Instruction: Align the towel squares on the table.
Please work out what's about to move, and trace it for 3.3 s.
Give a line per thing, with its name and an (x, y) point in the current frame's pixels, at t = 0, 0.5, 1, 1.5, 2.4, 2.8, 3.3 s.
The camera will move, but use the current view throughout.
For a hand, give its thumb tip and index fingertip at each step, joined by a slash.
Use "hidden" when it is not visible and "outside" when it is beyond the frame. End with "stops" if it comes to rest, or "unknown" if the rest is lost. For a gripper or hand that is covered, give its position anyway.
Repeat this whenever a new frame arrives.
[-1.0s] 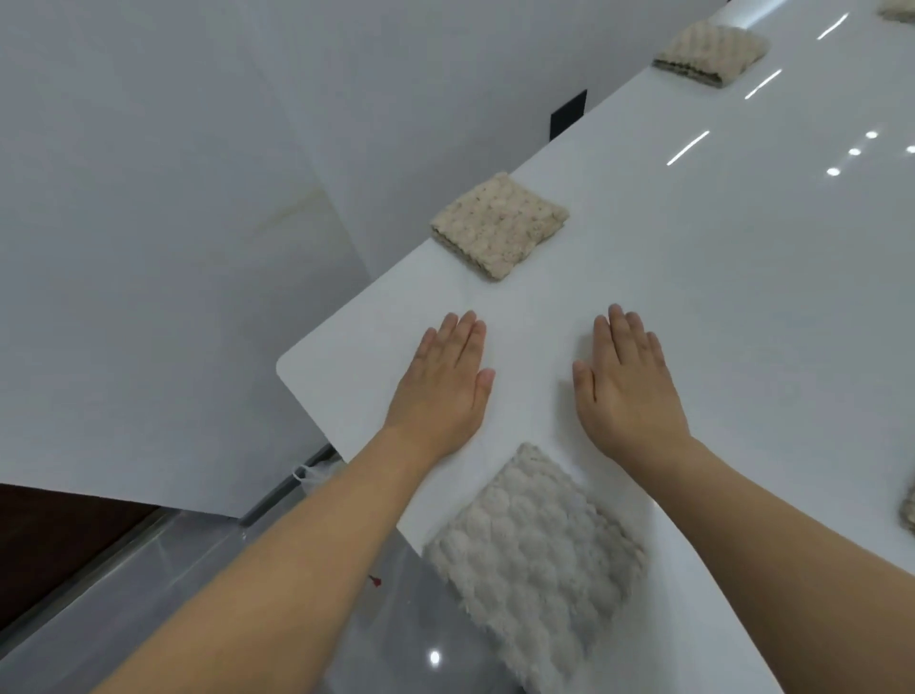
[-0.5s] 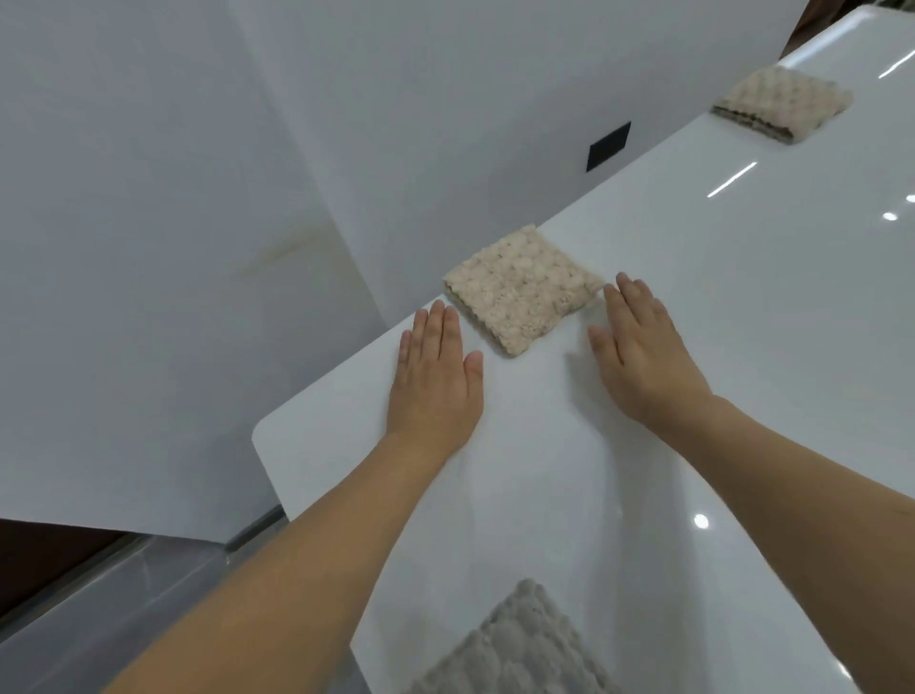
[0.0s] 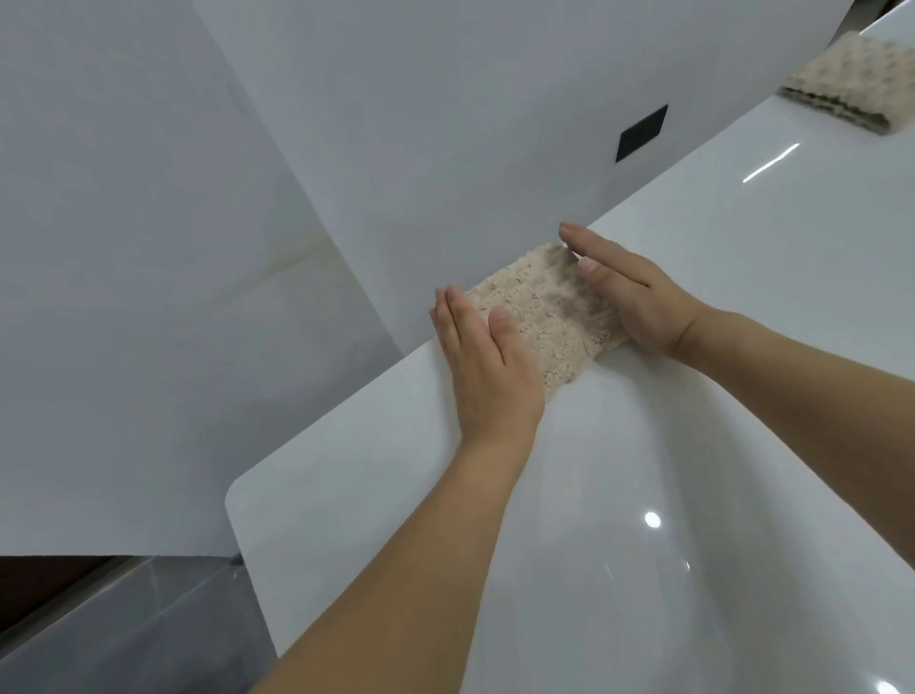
folded beige towel square: (546, 315) (535, 313) (531, 315) (536, 327) (545, 327) (548, 332) (550, 337)
left hand: (494, 310)/(449, 287) (503, 309)/(468, 280) (512, 323)/(475, 292) (523, 338)/(486, 306) (524, 260)/(544, 252) (529, 289)/(546, 256) (530, 291)/(546, 254)
right hand: (579, 264)/(561, 234) (563, 295)/(550, 260) (565, 302)/(553, 262) (574, 308)/(560, 269) (592, 300)/(646, 280) (578, 311)/(627, 282) (584, 324)/(626, 291)

